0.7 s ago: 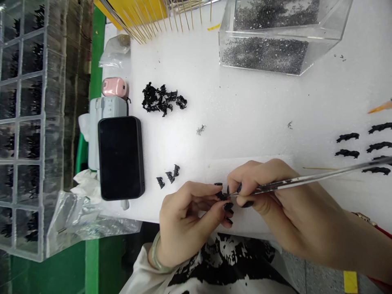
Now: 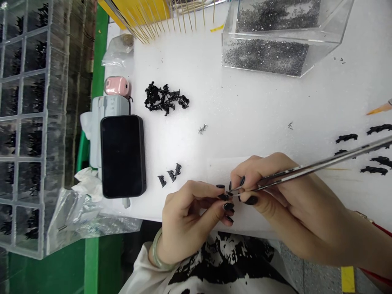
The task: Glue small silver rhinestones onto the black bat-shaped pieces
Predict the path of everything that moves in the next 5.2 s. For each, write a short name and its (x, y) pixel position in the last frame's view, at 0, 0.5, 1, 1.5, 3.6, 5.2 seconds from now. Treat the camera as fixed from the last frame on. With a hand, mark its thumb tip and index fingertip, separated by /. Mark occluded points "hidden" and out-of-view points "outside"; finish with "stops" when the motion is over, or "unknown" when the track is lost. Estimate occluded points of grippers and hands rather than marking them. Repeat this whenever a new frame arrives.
metal tweezers with yellow end: (309, 169) (311, 162) (314, 159) (321, 141) (384, 137) hidden
black bat-shaped piece: (224, 197) (225, 198) (227, 199) (225, 198) hidden (252, 200)
right hand: (248, 192)/(250, 195) (248, 189)/(250, 196) (249, 188)/(246, 195) (248, 178)/(250, 177) (306, 158)/(315, 160) unknown

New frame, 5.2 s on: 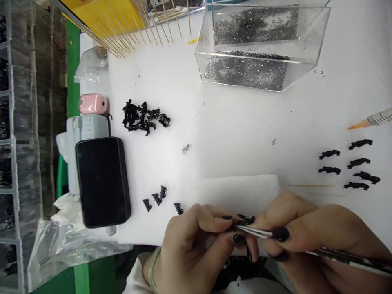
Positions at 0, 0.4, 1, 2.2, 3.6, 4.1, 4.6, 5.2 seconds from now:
metal tweezers with yellow end: hidden (316, 252) (326, 226) (325, 202) (325, 195) hidden outside outside
black bat-shaped piece: (236, 228) (232, 227) (235, 229) (236, 231) (236, 231) (237, 236) (316, 185) (387, 139)
left hand: (234, 230)/(231, 234) (230, 226)/(225, 237) (236, 228)/(236, 237) (235, 235)/(236, 237) (229, 231)/(233, 241) (229, 237)/(237, 238) outside/(228, 265) (153, 200)/(148, 179)

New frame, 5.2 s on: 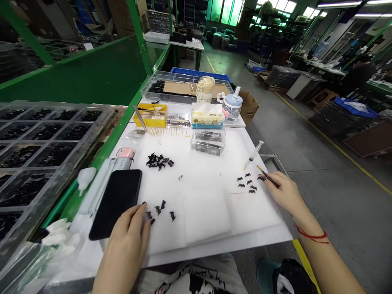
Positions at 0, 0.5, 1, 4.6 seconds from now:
metal tweezers with yellow end: (267, 176) (262, 179) (266, 182) (212, 167)
black bat-shaped piece: (149, 215) (146, 216) (193, 229) hidden
left hand: (148, 218)/(145, 204) (149, 220)/(147, 209) (193, 233)/(197, 220) unknown
right hand: (259, 179)/(260, 176) (257, 179)/(259, 175) (246, 170)/(230, 180) (205, 180)/(202, 180)

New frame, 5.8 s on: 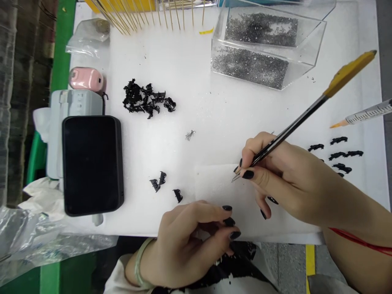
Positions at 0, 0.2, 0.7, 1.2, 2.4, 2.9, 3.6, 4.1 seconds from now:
metal tweezers with yellow end: (300, 119) (300, 120) (308, 119) (306, 118) (298, 175) (301, 170) (302, 152) (304, 138)
black bat-shaped piece: (228, 221) (229, 221) (226, 216) (226, 216) (225, 213) (225, 213) (230, 214) (227, 214)
left hand: (228, 233)/(233, 219) (229, 232)/(233, 219) (227, 229)/(226, 213) (223, 228)/(225, 215) (227, 227)/(223, 212) (227, 226)/(224, 212) (223, 227)/(229, 219) (221, 227)/(221, 216)
right hand: (247, 164)/(246, 172) (247, 164)/(246, 173) (248, 166)/(246, 176) (247, 167)/(246, 177) (247, 199)/(248, 215) (245, 197)/(246, 213) (245, 194)/(247, 209) (240, 194)/(245, 203)

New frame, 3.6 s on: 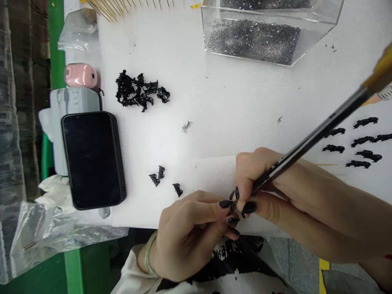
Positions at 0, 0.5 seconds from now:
metal tweezers with yellow end: (315, 136) (319, 118)
left hand: (224, 221)/(229, 215) (223, 221)/(220, 211)

